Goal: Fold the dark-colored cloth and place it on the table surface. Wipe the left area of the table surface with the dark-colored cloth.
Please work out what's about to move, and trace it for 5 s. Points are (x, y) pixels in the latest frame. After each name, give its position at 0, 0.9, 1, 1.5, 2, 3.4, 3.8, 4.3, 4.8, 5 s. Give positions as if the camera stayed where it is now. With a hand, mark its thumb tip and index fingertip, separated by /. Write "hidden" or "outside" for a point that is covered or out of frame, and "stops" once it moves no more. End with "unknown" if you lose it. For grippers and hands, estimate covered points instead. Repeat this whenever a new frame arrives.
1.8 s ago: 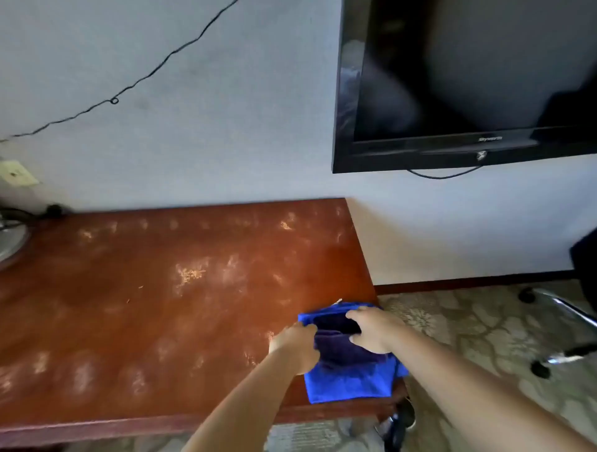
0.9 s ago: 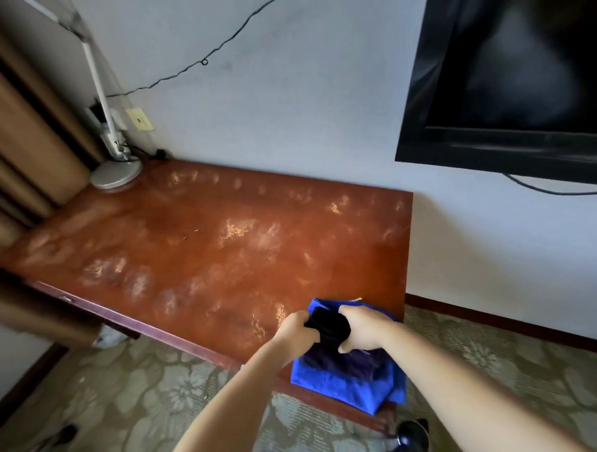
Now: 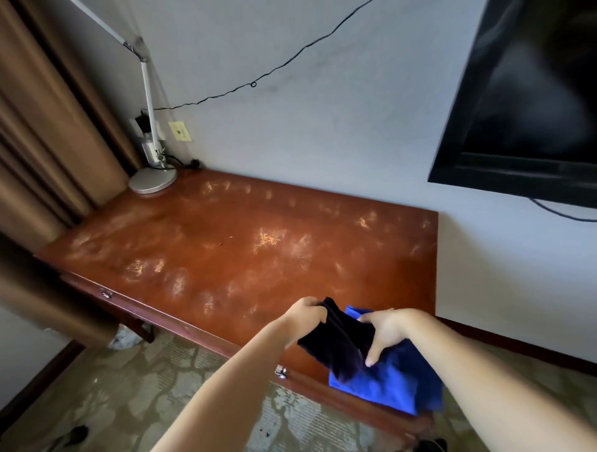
dark purple cloth: (338, 340) (332, 332) (313, 327) (252, 321) (297, 324) (274, 324) (275, 339) (229, 317) (214, 301) (222, 311)
left hand: (320, 318)/(321, 316) (315, 308)/(321, 294) (293, 305)/(299, 298) (225, 311)/(231, 297) (275, 333)/(274, 322) (270, 332)/(257, 330) (268, 346)/(255, 342) (228, 327)/(214, 319) (213, 313)/(203, 311) (223, 323)/(213, 322)
right hand: (366, 361)/(355, 325) (344, 346)/(338, 328) (327, 337)/(321, 322) (263, 311)/(258, 295) (300, 304)/(292, 288) (280, 319)/(266, 301) (284, 339)/(280, 328) (234, 311)/(226, 298) (216, 293)/(207, 282) (225, 304)/(214, 290)

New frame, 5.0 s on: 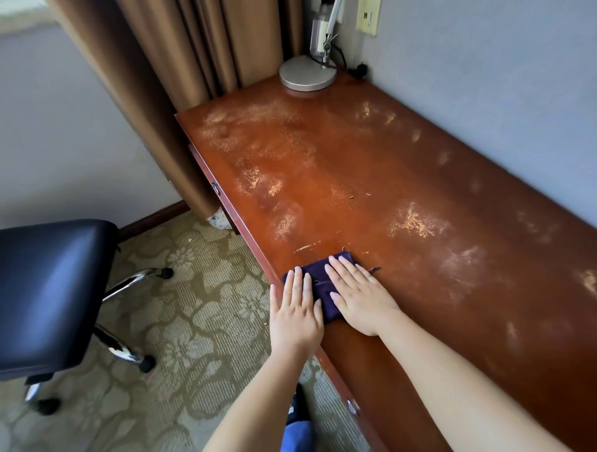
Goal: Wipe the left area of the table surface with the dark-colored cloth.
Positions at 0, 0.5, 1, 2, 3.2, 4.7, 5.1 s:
dark purple cloth: (323, 289) (308, 272) (277, 226) (240, 172) (222, 135) (201, 132) (214, 112)
left hand: (318, 303)/(306, 288) (304, 280)/(291, 253) (272, 238)/(264, 229) (236, 179)/(232, 174) (212, 127)/(216, 135) (197, 121)/(205, 119) (213, 97)/(220, 97)
right hand: (334, 291)/(326, 258) (320, 270)/(310, 242) (283, 220)/(278, 202) (242, 161)/(243, 151) (227, 134)/(238, 133) (210, 128)/(222, 128) (223, 111)/(237, 113)

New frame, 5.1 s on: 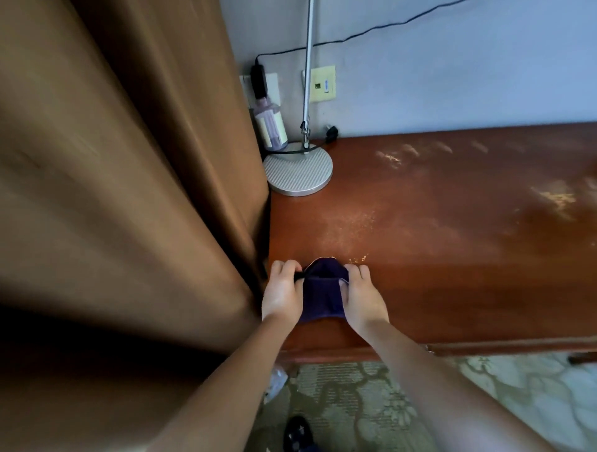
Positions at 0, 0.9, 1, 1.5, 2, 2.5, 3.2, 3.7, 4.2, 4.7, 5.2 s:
dark purple cloth: (321, 290) (313, 270) (312, 277) (309, 307) (308, 278) (307, 308) (305, 301) (306, 282) (308, 251) (305, 313) (308, 287)
left hand: (297, 277)/(300, 270) (304, 268)/(306, 245) (302, 276)/(303, 251) (302, 315)/(299, 283) (301, 283)/(298, 256) (303, 312)/(298, 281) (300, 312)/(296, 278) (303, 290)/(300, 263) (302, 256)/(299, 233) (300, 320)/(292, 291) (304, 292)/(299, 265)
right hand: (341, 278)/(344, 264) (315, 271)/(322, 248) (317, 278)/(321, 252) (318, 313)/(317, 283) (314, 281)/(316, 255) (315, 315)/(315, 281) (310, 308)/(315, 275) (314, 286)/(315, 259) (310, 253)/(317, 230) (309, 317)/(311, 285) (316, 291)/(314, 262)

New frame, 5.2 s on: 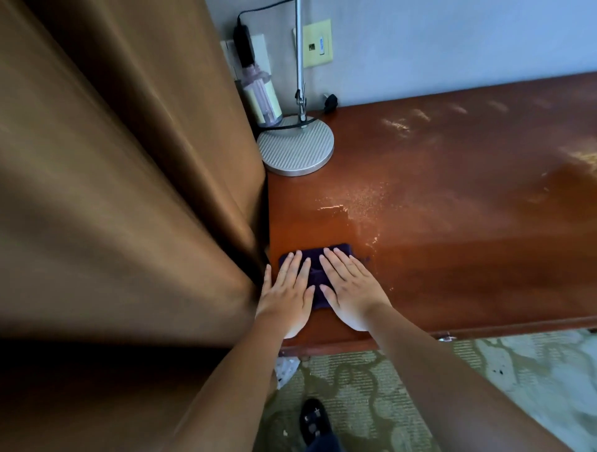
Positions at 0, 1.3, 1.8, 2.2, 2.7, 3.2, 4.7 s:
dark purple cloth: (315, 277) (309, 223) (307, 204) (301, 236) (304, 199) (307, 214) (310, 248)
left hand: (311, 282)/(304, 253) (304, 226)/(299, 203) (301, 208)/(297, 186) (296, 240)/(290, 215) (299, 202)/(294, 183) (302, 218)/(296, 196) (304, 254)/(298, 229)
right hand: (325, 283)/(321, 249) (314, 224)/(315, 200) (309, 204)/(315, 183) (306, 239)/(308, 213) (305, 197)/(309, 177) (310, 215)/(315, 192) (313, 249)/(316, 223)

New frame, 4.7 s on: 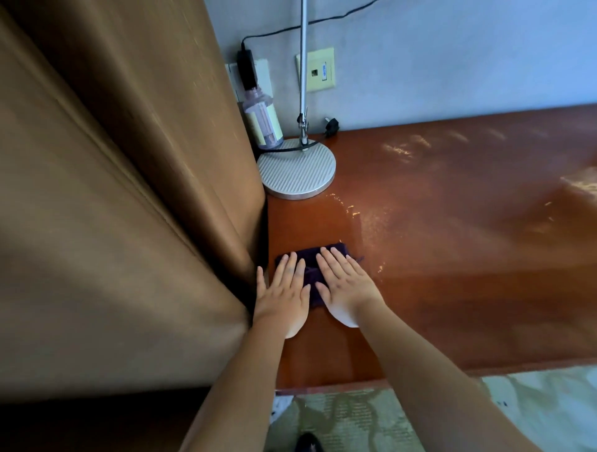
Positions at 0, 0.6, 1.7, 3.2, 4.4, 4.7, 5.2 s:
dark purple cloth: (312, 275) (339, 333) (362, 329) (367, 262) (359, 234) (355, 214) (355, 205)
left hand: (305, 280)/(298, 253) (332, 340)/(321, 304) (357, 336)/(347, 299) (363, 264)/(352, 239) (354, 238)/(343, 216) (349, 216)/(341, 195) (350, 206)/(342, 186)

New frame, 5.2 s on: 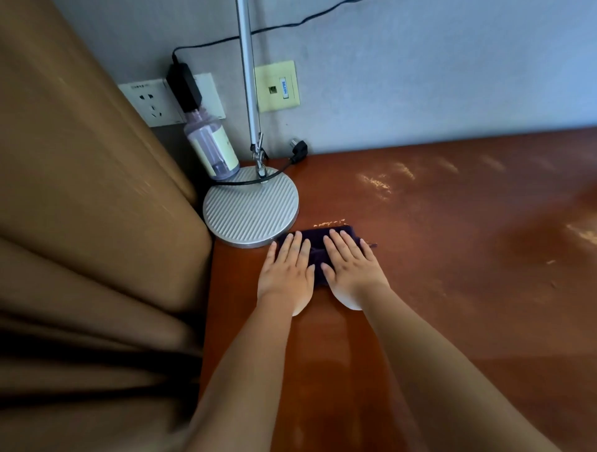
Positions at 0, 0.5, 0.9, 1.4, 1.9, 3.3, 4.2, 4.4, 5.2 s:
dark purple cloth: (318, 257) (328, 287) (331, 249) (333, 253) (320, 280) (303, 283) (335, 221) (336, 206) (345, 220)
left hand: (310, 260)/(303, 232) (322, 290)/(314, 258) (325, 251)/(319, 222) (326, 254)/(319, 227) (315, 283)/(304, 253) (298, 286)/(287, 256) (331, 221)/(320, 197) (333, 206)/(321, 184) (341, 222)/(328, 199)
right hand: (323, 260)/(326, 231) (333, 290)/(336, 258) (336, 251)/(339, 224) (339, 255)/(342, 227) (324, 282)/(326, 250) (309, 284)/(309, 253) (340, 220)/(340, 196) (342, 204)/(339, 183) (352, 219)/(348, 195)

